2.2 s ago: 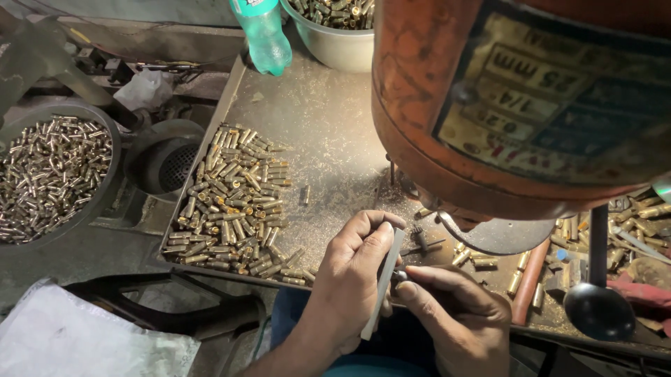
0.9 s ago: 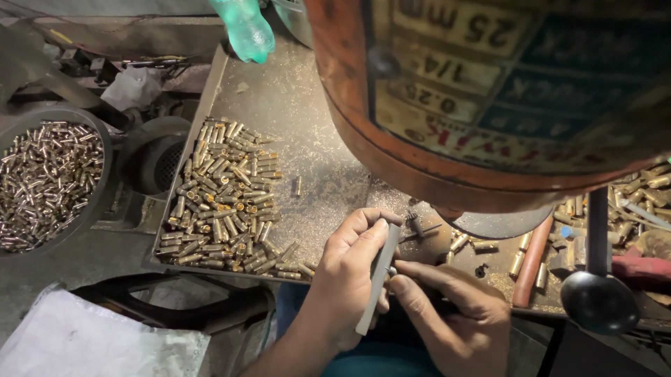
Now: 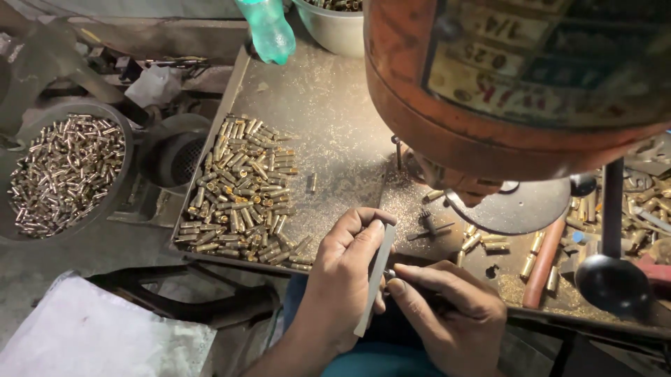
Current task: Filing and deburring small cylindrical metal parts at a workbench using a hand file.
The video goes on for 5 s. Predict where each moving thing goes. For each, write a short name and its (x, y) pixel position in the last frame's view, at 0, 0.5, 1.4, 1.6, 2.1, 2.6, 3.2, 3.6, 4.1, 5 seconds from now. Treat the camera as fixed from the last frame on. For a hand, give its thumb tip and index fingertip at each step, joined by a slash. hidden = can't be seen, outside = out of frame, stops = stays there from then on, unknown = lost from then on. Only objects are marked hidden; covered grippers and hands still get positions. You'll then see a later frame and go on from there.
flat grey hand file: (375, 280) (379, 283) (378, 286) (379, 289) (378, 291) (379, 296) (379, 301) stops
small steel cylindrical bit: (389, 273) (392, 277) (392, 278) (393, 276) (393, 277) (401, 269) (398, 277) (401, 276) (401, 276) (409, 264)
left hand: (375, 225)/(392, 224) (379, 227)/(396, 224) (379, 229)/(396, 229) (379, 233)/(396, 232) (380, 236)/(397, 235) (382, 242)/(399, 243) (383, 244)/(400, 245) (385, 243)/(401, 246) (384, 245)/(401, 245) (390, 246)/(405, 248)
right hand: (398, 287)/(402, 265) (399, 290)/(403, 268) (398, 293)/(402, 271) (399, 291)/(402, 269) (402, 290)/(405, 270) (407, 285)/(409, 265) (409, 281)/(412, 263) (411, 283)/(414, 264) stops

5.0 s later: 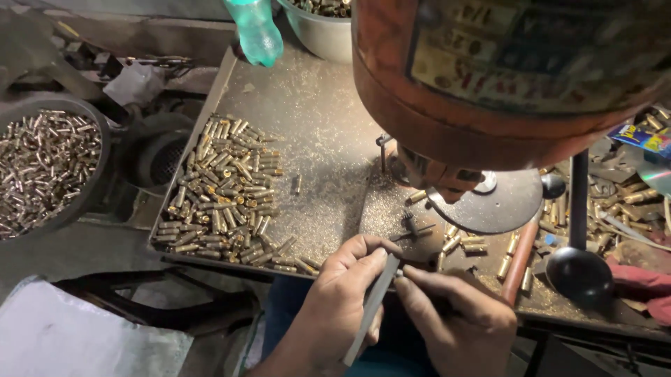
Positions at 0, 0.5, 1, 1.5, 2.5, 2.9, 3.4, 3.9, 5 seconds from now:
flat grey hand file: (372, 309) (374, 308) (380, 308) (371, 296) (365, 291) (363, 289) hidden hidden hidden
small steel cylindrical bit: (398, 272) (399, 275) (400, 290) (432, 285) (427, 285) (429, 284) (440, 280) (438, 270) (434, 271)
left hand: (379, 253)/(394, 255) (380, 252)/(397, 254) (388, 251)/(405, 253) (374, 250)/(388, 247) (415, 292)/(414, 276) (375, 256)/(369, 248) (423, 284)/(419, 271) (432, 276)/(422, 274) (425, 277)/(412, 273)
right hand: (400, 294)/(405, 275) (403, 295)/(409, 273) (412, 295)/(419, 275) (430, 301)/(451, 285) (428, 306)/(444, 285) (433, 302)/(443, 280) (451, 296)/(448, 276) (455, 278)/(432, 279) (445, 285)/(436, 273)

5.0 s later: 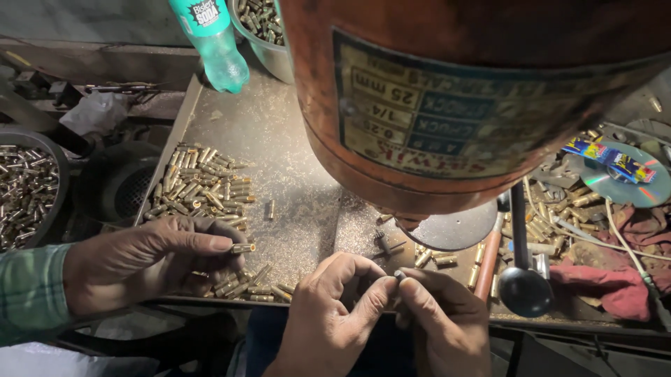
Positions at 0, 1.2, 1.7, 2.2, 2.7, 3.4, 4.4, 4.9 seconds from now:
small steel cylindrical bit: (399, 275) (407, 278) (413, 281) (412, 282) (411, 280) (408, 284) (369, 259) (366, 258)
brass cylindrical part: hidden hidden (231, 249) (273, 248) (328, 239) (338, 235) (352, 227) (352, 227)
left hand: (388, 283)/(377, 280) (375, 294)/(369, 270) (237, 260)/(224, 249) (283, 257)/(277, 234) (334, 251)/(317, 226) (335, 239)/(317, 219) (360, 273)/(358, 260) (359, 265)/(360, 261)
right hand: (411, 287)/(404, 275) (417, 289)/(416, 275) (429, 289)/(429, 277) (423, 290)/(420, 279) (425, 290)/(422, 278) (419, 293)/(417, 279) (383, 269)/(371, 255) (381, 271)/(372, 254)

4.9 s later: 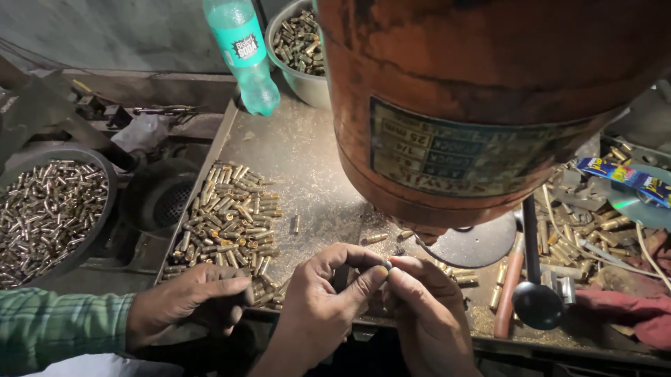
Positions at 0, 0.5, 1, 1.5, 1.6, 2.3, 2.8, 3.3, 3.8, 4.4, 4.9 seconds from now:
flat grey hand file: (341, 279) (299, 326) hidden hidden hidden (319, 287) (323, 268) (337, 270) (350, 292) stops
small steel cylindrical bit: (387, 266) (388, 267) (382, 269) (378, 271) (378, 272) (397, 281) (396, 280) (391, 275) (381, 274) (376, 271) (375, 272)
left hand: (380, 271)/(381, 268) (321, 240)/(328, 255) (366, 269)/(367, 268) (366, 271)/(364, 270) (366, 271)/(363, 271) (323, 233)/(332, 237) (324, 252)/(325, 222) (336, 253)/(339, 234) (355, 273)/(360, 243) (358, 276)/(361, 244) (358, 278)/(362, 246)
right hand: (402, 279)/(393, 263) (394, 285)/(397, 268) (390, 286)/(392, 271) (387, 288)/(387, 273) (384, 289)/(386, 276) (401, 299)/(406, 280) (399, 293)/(402, 277) (398, 289)/(397, 274) (389, 284)/(385, 271) (385, 288)/(385, 270) (383, 288)/(382, 271)

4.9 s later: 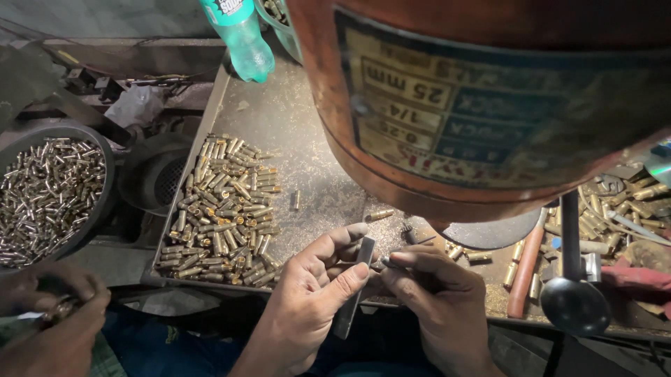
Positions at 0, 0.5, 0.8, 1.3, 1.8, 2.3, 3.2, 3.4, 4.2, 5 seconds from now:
left hand: (365, 268)/(371, 232) (368, 273)/(377, 238) (366, 271)/(378, 239) (369, 272)/(383, 244) (372, 276)/(383, 245) (375, 272)/(390, 248) (372, 276)/(389, 251) (369, 273)/(387, 250) (357, 264)/(375, 240) (356, 268)/(367, 239)
right hand: (392, 278)/(392, 260) (395, 275)/(394, 257) (402, 270)/(394, 257) (402, 269)/(392, 258) (402, 270)/(395, 257) (404, 275)/(400, 261) (405, 271)/(401, 260) (402, 274)/(398, 263) (398, 285)/(403, 264) (397, 284)/(399, 264)

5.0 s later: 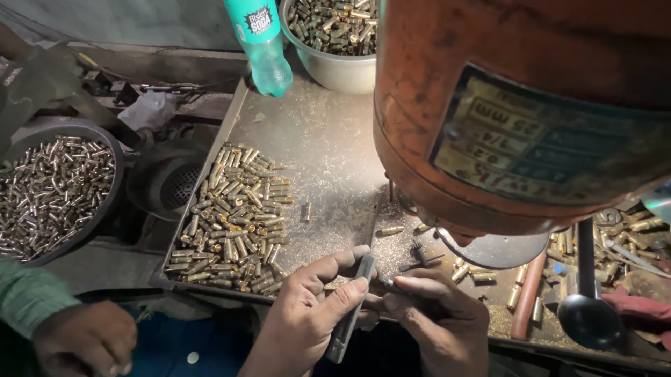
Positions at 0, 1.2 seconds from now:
left hand: (358, 286)/(368, 257) (371, 289)/(387, 268)

